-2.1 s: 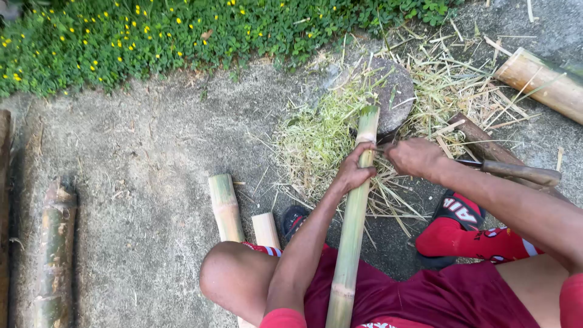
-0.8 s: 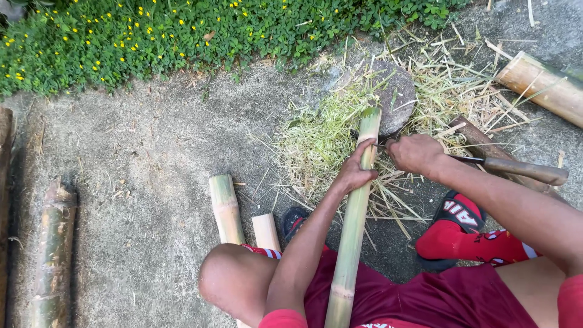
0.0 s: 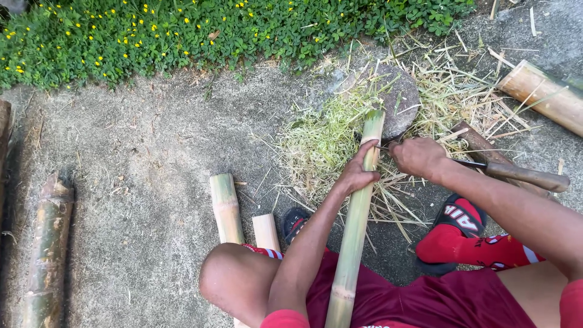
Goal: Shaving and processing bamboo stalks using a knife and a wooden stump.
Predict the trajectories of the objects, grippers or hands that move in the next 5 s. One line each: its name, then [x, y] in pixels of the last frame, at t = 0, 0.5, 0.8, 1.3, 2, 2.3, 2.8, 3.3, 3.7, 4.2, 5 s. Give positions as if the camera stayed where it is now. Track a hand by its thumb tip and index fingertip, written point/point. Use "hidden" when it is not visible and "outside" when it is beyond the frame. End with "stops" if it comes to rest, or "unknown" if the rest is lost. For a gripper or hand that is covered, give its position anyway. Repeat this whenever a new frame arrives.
large knife with wooden handle: [474, 165] [475, 164] [477, 160] [477, 164] [473, 166] [477, 158] [475, 161] [473, 156] [476, 152] [474, 156] [480, 150]

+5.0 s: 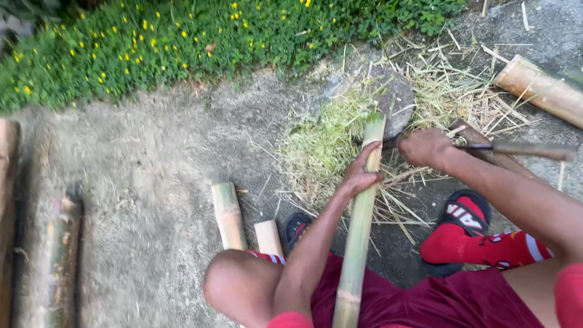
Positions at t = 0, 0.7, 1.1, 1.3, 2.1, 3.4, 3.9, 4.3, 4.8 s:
large knife with wooden handle: [478, 147] [476, 160] [475, 165] [476, 168] [475, 167] [475, 161] [471, 166] [470, 167] [473, 157]
left hand: [380, 181]/[377, 143] [379, 179]/[377, 144] [380, 178]/[380, 150] [380, 178]/[380, 154] [379, 177]/[378, 154] [380, 178]/[369, 135] [380, 177]/[376, 140] stops
right hand: [406, 150]/[409, 149] [396, 154]/[402, 152] [396, 161]/[403, 158] [394, 165]/[401, 161] [392, 164]/[403, 161] [393, 153]/[405, 154] stops

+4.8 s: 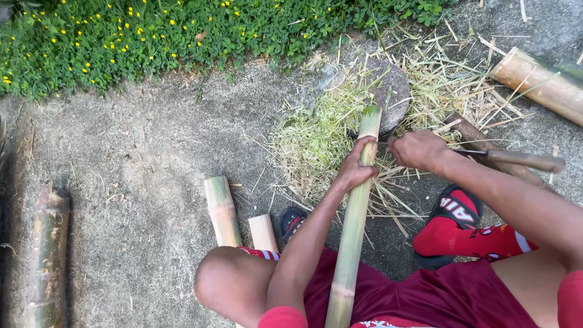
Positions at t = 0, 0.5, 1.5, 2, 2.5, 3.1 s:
large knife with wooden handle: [473, 153] [478, 151] [477, 150] [480, 147] [478, 150] [475, 165]
left hand: [377, 174]/[372, 140] [379, 174]/[378, 144] [378, 173]/[374, 135] [378, 174]/[378, 142] [377, 173]/[378, 142] [374, 170]/[357, 127]
right hand: [391, 149]/[400, 149] [398, 152]/[403, 150] [392, 150]/[399, 147] [399, 149]/[408, 147] [401, 151]/[403, 147] [397, 160]/[399, 156]

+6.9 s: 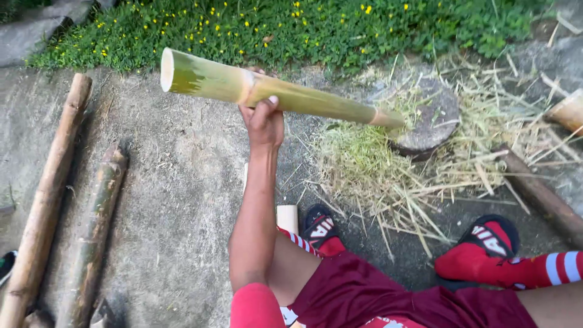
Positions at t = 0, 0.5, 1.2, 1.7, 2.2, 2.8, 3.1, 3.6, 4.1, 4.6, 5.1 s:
green shaved bamboo stalk: [290, 97] [294, 107] [307, 117] [308, 128] [302, 121] [310, 126] [307, 128] [309, 129] [308, 129] [310, 129] [314, 130]
large knife with wooden handle: hidden hidden [517, 165] [451, 165] [431, 172] [373, 155] [381, 157] [384, 147] [400, 147] stops
left hand: [273, 100]/[251, 69] [274, 111]/[254, 77] [284, 131]/[264, 84] [282, 147]/[267, 100] [267, 119]/[236, 99] [286, 128]/[260, 117] [283, 130]/[258, 116] [287, 130]/[262, 117] [284, 132]/[258, 119] [289, 133]/[265, 122] [296, 137]/[272, 123]

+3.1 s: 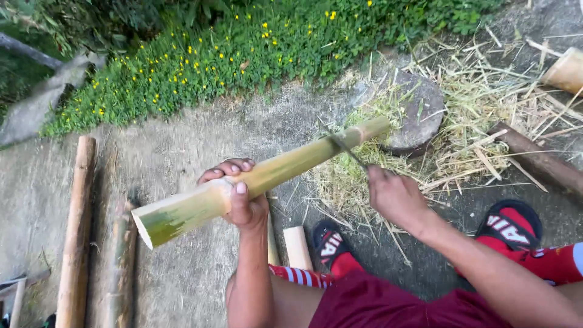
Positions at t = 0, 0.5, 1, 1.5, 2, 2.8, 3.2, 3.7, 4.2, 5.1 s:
large knife with wooden handle: [366, 169] [363, 162] [385, 152] [387, 154] [384, 154] [354, 178] [392, 153] [388, 154] [407, 152] [378, 163]
left hand: [242, 184]/[215, 175] [245, 184]/[217, 176] [242, 188]/[214, 179] [247, 188]/[222, 180] [254, 192]/[229, 181] [263, 198]/[237, 183] [260, 198]/[235, 182] [254, 193]/[229, 179] [255, 192]/[229, 177] [243, 189]/[214, 176]
right hand: [377, 177]/[375, 176] [375, 172]/[370, 162] [401, 169]/[394, 168] [399, 169]/[393, 171] [395, 166]/[390, 168] [370, 185]/[368, 180] [398, 160]/[400, 165] [395, 173]/[390, 163] [417, 162]/[414, 156] [386, 174]/[383, 166]

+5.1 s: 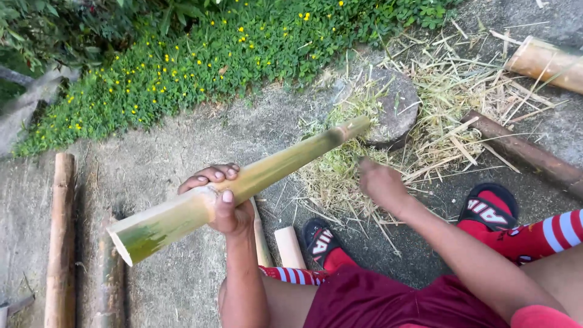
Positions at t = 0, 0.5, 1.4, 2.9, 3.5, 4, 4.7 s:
green shaved bamboo stalk: [248, 182] [242, 186] [252, 170] [239, 175] [268, 174] [259, 178] [264, 177]
large knife with wooden handle: [361, 161] [441, 97] [321, 178] [402, 177] [330, 188] [326, 203] [340, 180]
left hand: [229, 194]/[199, 183] [220, 191]/[192, 184] [195, 211]/[189, 180] [222, 188]/[188, 173] [223, 197]/[192, 193] [217, 193]/[189, 191] [213, 192]/[187, 192]
right hand: [370, 172]/[366, 165] [442, 101]/[445, 99] [335, 186]/[332, 184] [401, 185]/[402, 176] [340, 202]/[338, 184] [332, 217]/[328, 197] [343, 196]/[341, 179]

